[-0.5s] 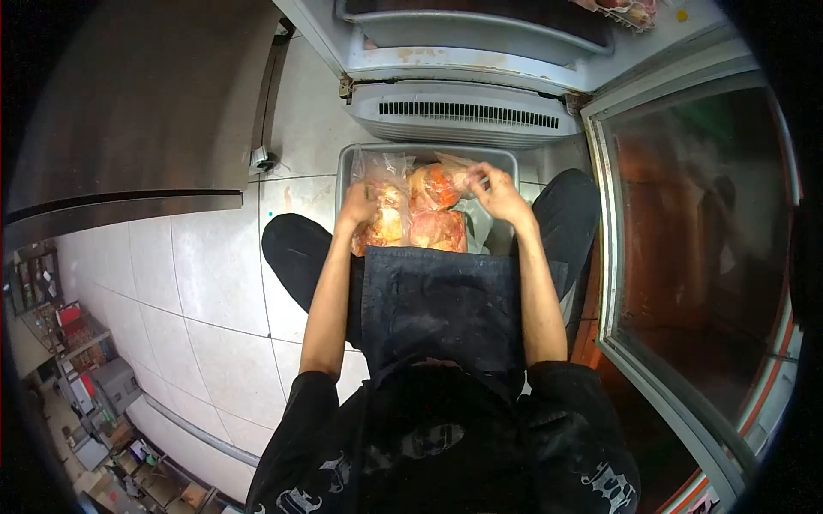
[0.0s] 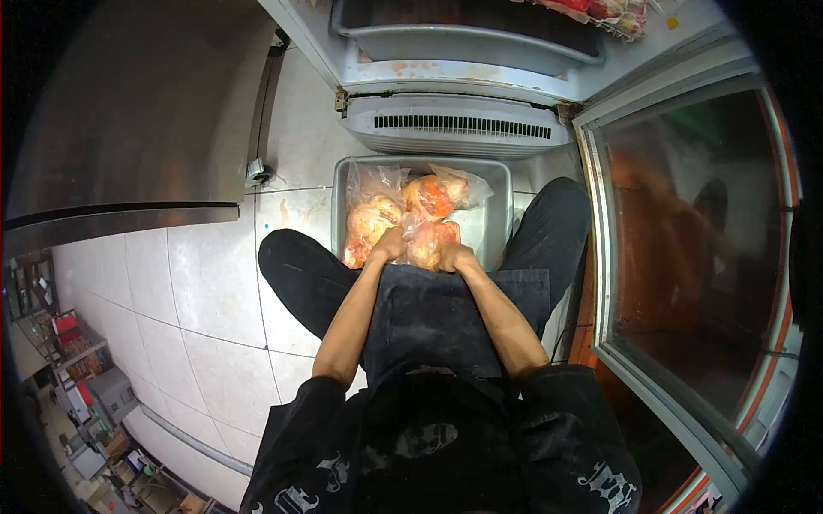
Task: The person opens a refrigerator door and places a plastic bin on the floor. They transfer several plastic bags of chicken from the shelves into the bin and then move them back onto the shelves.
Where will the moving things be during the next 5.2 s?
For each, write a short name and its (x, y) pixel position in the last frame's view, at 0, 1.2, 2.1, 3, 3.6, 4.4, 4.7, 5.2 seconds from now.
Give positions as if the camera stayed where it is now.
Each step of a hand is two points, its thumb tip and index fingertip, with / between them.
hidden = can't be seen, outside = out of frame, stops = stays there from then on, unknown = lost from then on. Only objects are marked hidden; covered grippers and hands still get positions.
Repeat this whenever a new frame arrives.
bag of chicken with orange print: (431, 243) (468, 198) (449, 248) hidden hidden hidden hidden hidden
left hand: (416, 234)/(407, 237) (503, 95)/(498, 87) (435, 220)/(433, 209) unknown
right hand: (438, 268)/(445, 261) (504, 174)/(482, 161) (478, 212)/(488, 206) unknown

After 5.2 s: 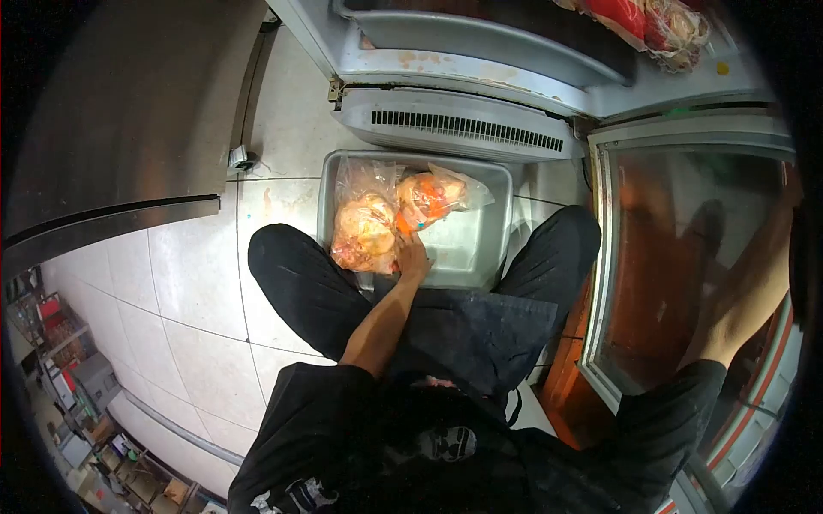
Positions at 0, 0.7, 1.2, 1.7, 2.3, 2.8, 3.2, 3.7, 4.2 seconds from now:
clear bag of pale chicken: (364, 229) (372, 224) (472, 241) (484, 219) stops
bag of chicken with orange print: hidden (405, 247) (405, 247) (380, 217) (383, 217) (393, 230) (386, 232) (409, 242) (426, 242)
left hand: (422, 255)/(412, 233) (387, 230)/(358, 188) (463, 238)/(472, 209) (387, 224)/(351, 192) (383, 216)/(357, 198) (388, 197)/(369, 179) (378, 201)/(375, 197) (409, 250)/(405, 240) (416, 211)/(392, 226)
right hand: (736, 261)/(772, 250) (723, 257)/(760, 246) (724, 261)/(760, 248) (724, 252)/(762, 237) (720, 247)/(761, 232) (727, 249)/(769, 234) (728, 258)/(774, 246) unknown

